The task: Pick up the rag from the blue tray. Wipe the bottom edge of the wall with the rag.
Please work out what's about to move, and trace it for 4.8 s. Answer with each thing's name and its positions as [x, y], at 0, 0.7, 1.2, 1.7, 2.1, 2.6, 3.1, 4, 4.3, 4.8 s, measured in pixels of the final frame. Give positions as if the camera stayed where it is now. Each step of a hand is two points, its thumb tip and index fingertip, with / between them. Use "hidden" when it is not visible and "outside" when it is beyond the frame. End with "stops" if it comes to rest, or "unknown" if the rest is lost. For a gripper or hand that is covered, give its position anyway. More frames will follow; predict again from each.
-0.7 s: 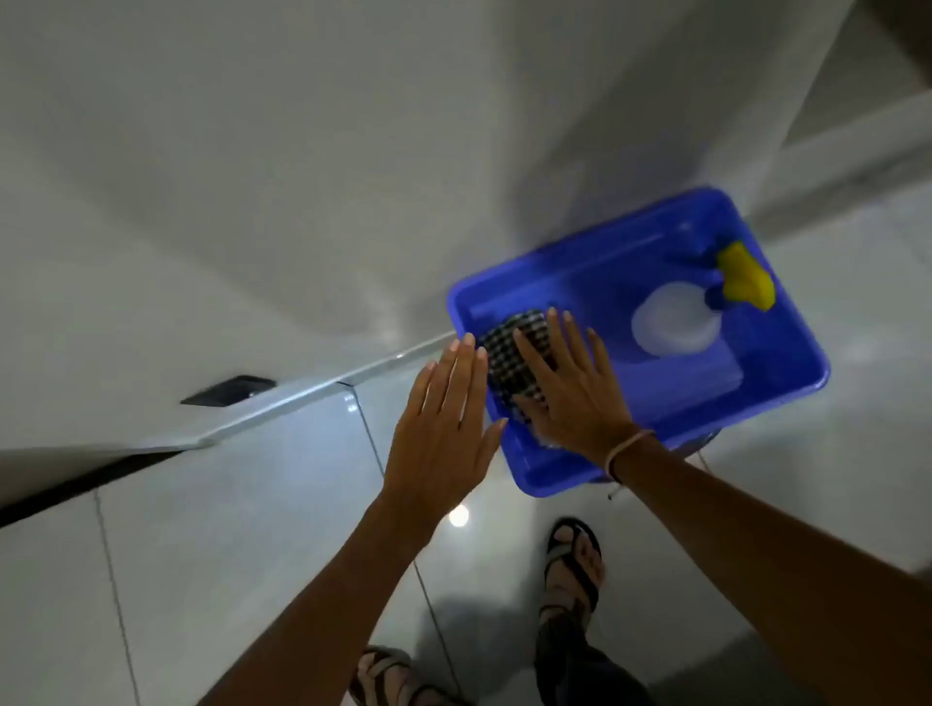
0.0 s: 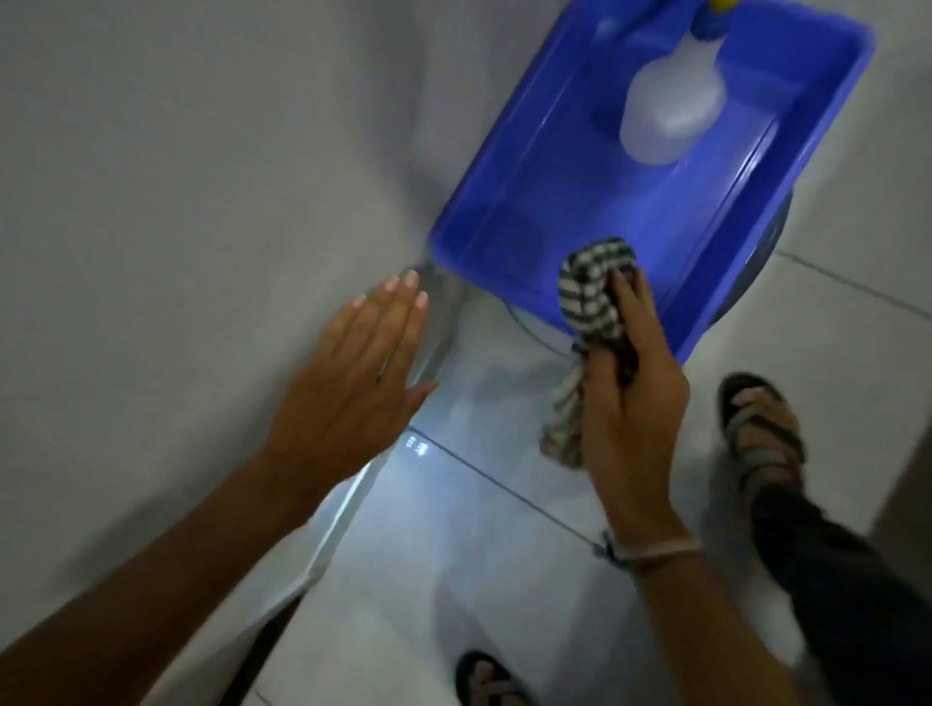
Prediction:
black and white checkered rag: [591, 332] [410, 413] [410, 418] [431, 370] [467, 313] [466, 319] [418, 398] [398, 438] [323, 573] [322, 573]
left hand: [428, 354]/[395, 288] [396, 360]/[421, 310] [393, 353]/[420, 308] [398, 359]/[420, 305] [401, 363]/[423, 308] [397, 359]/[418, 303] [389, 366]/[409, 316] [344, 490]/[310, 453] stops
right hand: [601, 352]/[616, 274] [394, 413]/[422, 391] [384, 423]/[422, 389] [408, 375]/[442, 348] [464, 288]/[485, 271] [451, 301]/[477, 284] [388, 392]/[434, 362] [367, 447]/[408, 406] [286, 600]/[327, 531] [288, 600]/[332, 530]

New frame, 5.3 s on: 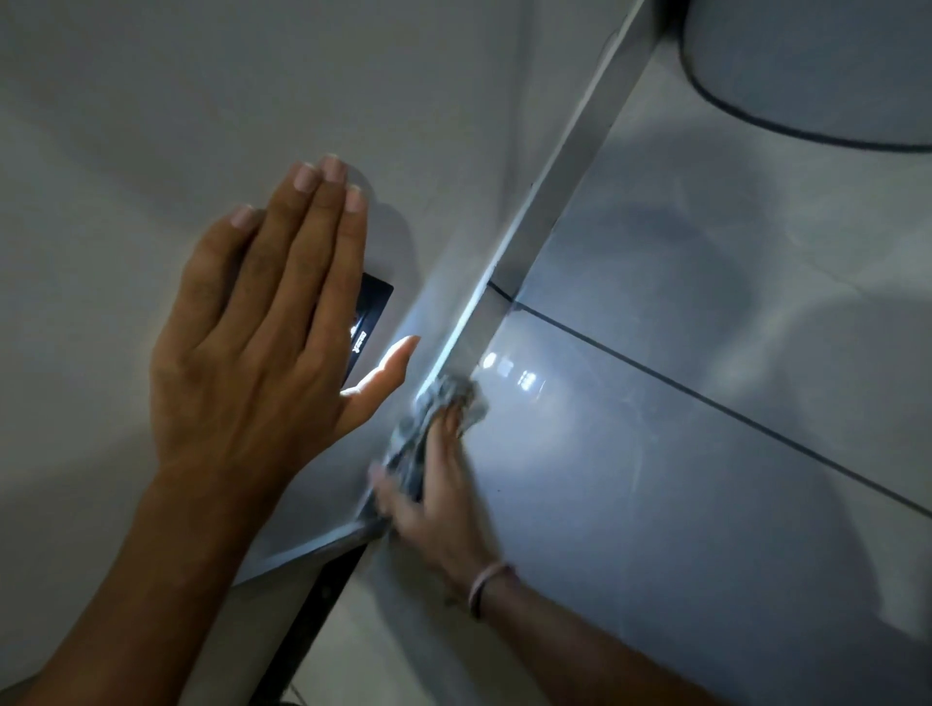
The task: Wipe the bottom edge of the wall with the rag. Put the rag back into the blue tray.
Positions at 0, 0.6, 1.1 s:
black and white checkered rag: [422, 434] [526, 299] hidden
right hand: [367, 462]/[427, 398] [549, 257]/[535, 258] unknown

